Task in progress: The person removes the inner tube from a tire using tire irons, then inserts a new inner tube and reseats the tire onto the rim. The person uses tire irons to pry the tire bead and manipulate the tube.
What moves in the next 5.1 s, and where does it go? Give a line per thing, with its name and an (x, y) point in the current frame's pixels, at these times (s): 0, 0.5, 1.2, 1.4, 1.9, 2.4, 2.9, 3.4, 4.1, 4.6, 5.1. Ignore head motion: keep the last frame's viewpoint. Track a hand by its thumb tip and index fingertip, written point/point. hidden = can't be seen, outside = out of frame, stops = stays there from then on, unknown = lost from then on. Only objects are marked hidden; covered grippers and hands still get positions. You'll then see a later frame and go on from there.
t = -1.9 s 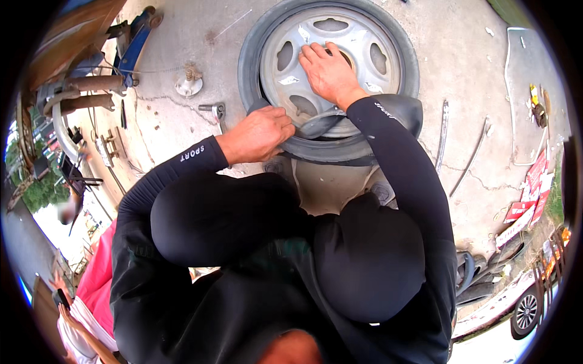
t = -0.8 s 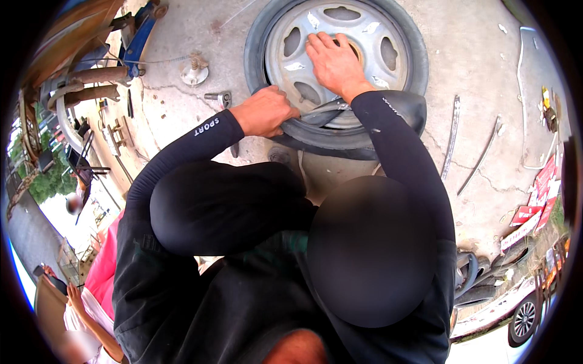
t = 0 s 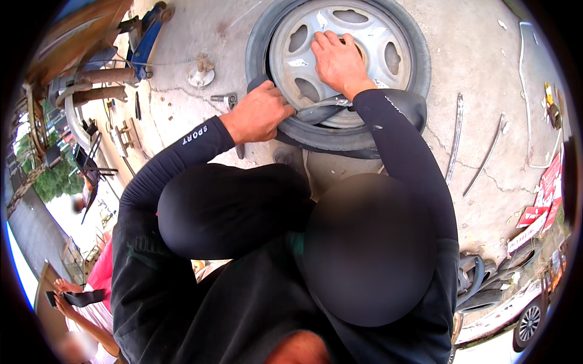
wheel with grey tire and silver rim: (338, 64) (339, 65) (339, 66) (339, 67) (340, 67) (344, 67) (403, 47) outside outside outside outside
worn grey inner tube: (321, 111) (324, 114) (319, 113) (323, 117) (327, 115) (336, 115) (354, 161) (364, 90) (372, 44) (374, 38) (343, 9)
slim round tire iron: (486, 157) (486, 157) (486, 157) (486, 157) (486, 157) (486, 157) (486, 157) (486, 143) (501, 51) outside outside
left hand: (272, 127)/(281, 116) (280, 132)/(292, 119) (278, 130)/(289, 116) (282, 135)/(297, 115) (286, 139)/(294, 121) (287, 135)/(300, 118) (326, 47)/outside unknown
right hand: (320, 59)/(317, 48) (318, 61)/(315, 51) (317, 62)/(316, 51) (317, 63)/(314, 54) (320, 62)/(318, 52) (329, 63)/(328, 42) (468, 158)/(479, 158) (472, 171)/(480, 174) (533, 184)/(532, 177) (533, 89)/(514, 89) (382, 48)/(381, 40)

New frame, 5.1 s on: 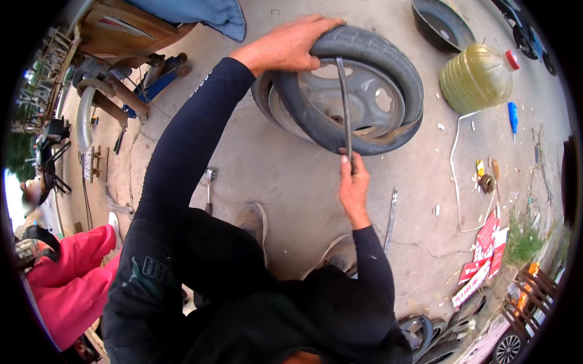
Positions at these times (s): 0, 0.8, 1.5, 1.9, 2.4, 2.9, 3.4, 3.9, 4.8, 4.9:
wheel with grey tire and silver rim: (339, 87) (338, 93) (337, 89) (332, 87) (340, 89) (344, 101) (355, 118) (368, 144) (383, 124) (381, 126)
worn grey inner tube: (326, 131) (332, 144) (332, 138) (329, 128) (334, 137) (330, 152) (338, 174) (339, 188) (335, 166) (333, 165)
slim round tire iron: (346, 109) (396, 111) (373, 105) (354, 103) (370, 113) (383, 116) (413, 136) (423, 180) (408, 228) (408, 228)
left hand: (313, 58)/(343, 23) (318, 50)/(336, 28) (318, 46)/(340, 30) (316, 48)/(331, 20) (320, 58)/(345, 27) (319, 72)/(362, 39) (357, 97)/(386, 67) (367, 120)/(407, 91) (371, 127)/(404, 92) (365, 127)/(402, 92)
right hand: (343, 159)/(343, 152) (430, 156)/(435, 146) (392, 161)/(396, 146) (362, 154)/(367, 141) (384, 169)/(388, 152) (405, 165)/(407, 140) (440, 179)/(448, 172) (437, 223)/(449, 218) (422, 224)/(432, 219) (425, 221)/(435, 215)

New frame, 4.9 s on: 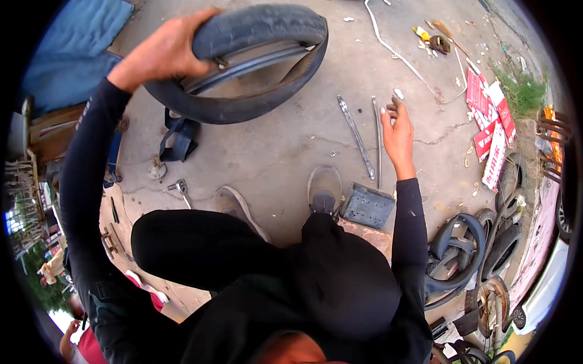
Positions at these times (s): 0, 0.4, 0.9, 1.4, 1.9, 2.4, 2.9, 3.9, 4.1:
wheel with grey tire and silver rim: (248, 51) (240, 100) (240, 107) (240, 107) (240, 107) (240, 107) (239, 103) (192, 111) (184, 120)
worn grey inner tube: (232, 111) (275, 101) (249, 149) (245, 148) (237, 135) (275, 193) (402, 146) (471, 180) (471, 180)
left hand: (212, 62)/(225, 15) (230, 166)/(236, 142) (242, 172)/(239, 154) (240, 173)/(241, 160) (232, 169)/(231, 149) (245, 202)/(243, 183) (243, 166)/(235, 146) (207, 131)/(168, 133) (197, 106)/(191, 85)
right hand: (383, 109)/(394, 99) (293, 121)/(290, 92) (278, 148)/(280, 147) (256, 156)/(266, 148) (254, 122)/(264, 119) (319, 194)/(337, 185) (504, 155)/(507, 175) (180, 168)/(175, 157) (176, 128)/(169, 120)

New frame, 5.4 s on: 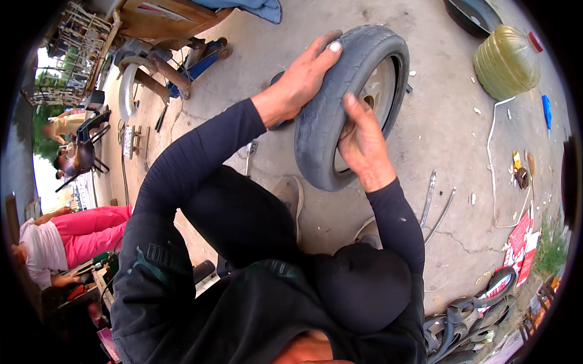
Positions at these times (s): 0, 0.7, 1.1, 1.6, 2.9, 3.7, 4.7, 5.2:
wheel with grey tire and silver rim: (352, 105) (362, 113) (369, 111) (361, 124) (364, 113) (370, 113) (373, 102) (331, 116)
left hand: (338, 45)/(341, 39) (356, 56)/(366, 58) (376, 51)/(385, 54) (374, 63)/(377, 60) (361, 48)/(375, 53) (370, 52)/(380, 53) (371, 40)/(381, 47) (287, 70)/(293, 82)
right hand: (349, 95)/(331, 83) (391, 78)/(367, 66) (358, 147)/(343, 118) (398, 97)/(366, 81) (349, 154)/(333, 126) (362, 145)/(345, 119) (341, 169)/(337, 146) (316, 181)/(329, 168)

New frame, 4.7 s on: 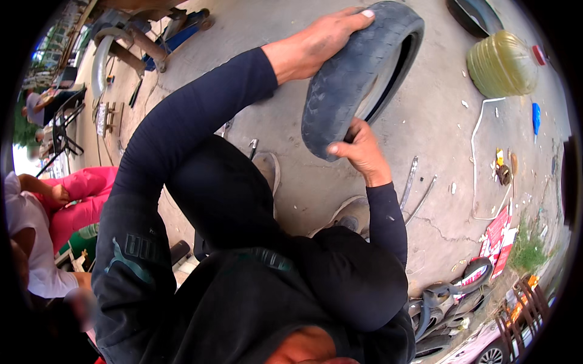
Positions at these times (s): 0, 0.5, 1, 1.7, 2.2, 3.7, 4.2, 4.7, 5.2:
wheel with grey tire and silver rim: (363, 80) (316, 91) (356, 117) (355, 117) (358, 120) stops
slim round tire iron: (423, 198) (423, 198) (423, 198) (424, 195) (421, 203) (382, 160) (383, 199) (379, 189) (375, 197)
left hand: (372, 16)/(379, 26) (274, 40)/(278, 53) (312, 91)/(299, 92) (305, 170)/(331, 152) (288, 144)/(315, 127) (331, 192)/(346, 174) (322, 174)/(344, 172) (319, 173)/(343, 173) (338, 140)/(367, 125)
right hand: (325, 147)/(320, 123) (296, 159)/(310, 145) (340, 176)/(351, 157) (399, 205)/(406, 204) (403, 220)/(409, 225) (413, 151)/(414, 147) (395, 234)/(397, 213) (388, 214)/(392, 197) (381, 222)/(385, 209)

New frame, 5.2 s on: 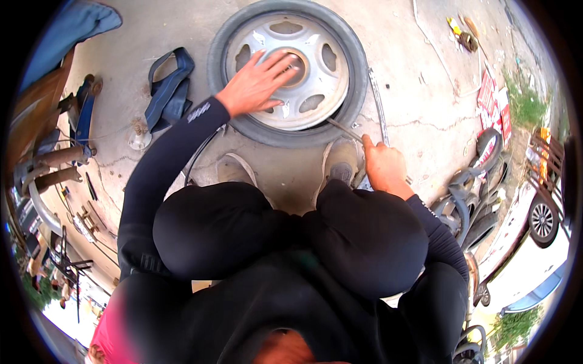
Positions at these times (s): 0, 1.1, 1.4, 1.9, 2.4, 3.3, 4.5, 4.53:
wheel with grey tire and silver rim: (288, 71) (249, 48) (253, 42) (251, 43) (249, 47) (265, 44) (249, 64) (249, 64)
slim round tire iron: (350, 132) (303, 113) (305, 112) (306, 111) (296, 114) (321, 104) (321, 148) (321, 148)
new black inner tube: (169, 89) (169, 89) (169, 89) (169, 89) (169, 89) (169, 89) (178, 78) (182, 80)
left hand: (278, 100)/(296, 68) (257, 50)/(262, 27) (262, 46)/(268, 25) (260, 48)/(264, 25) (257, 51)/(261, 27) (274, 34)/(272, 25) (107, 82)/(143, 116) (117, 92)/(147, 118)
right hand: (371, 154)/(367, 137) (320, 131)/(319, 126) (319, 132)/(320, 128) (319, 130)/(324, 131) (310, 133)/(314, 133) (316, 142)/(335, 113) (240, 83)/(227, 38) (250, 84)/(246, 43)

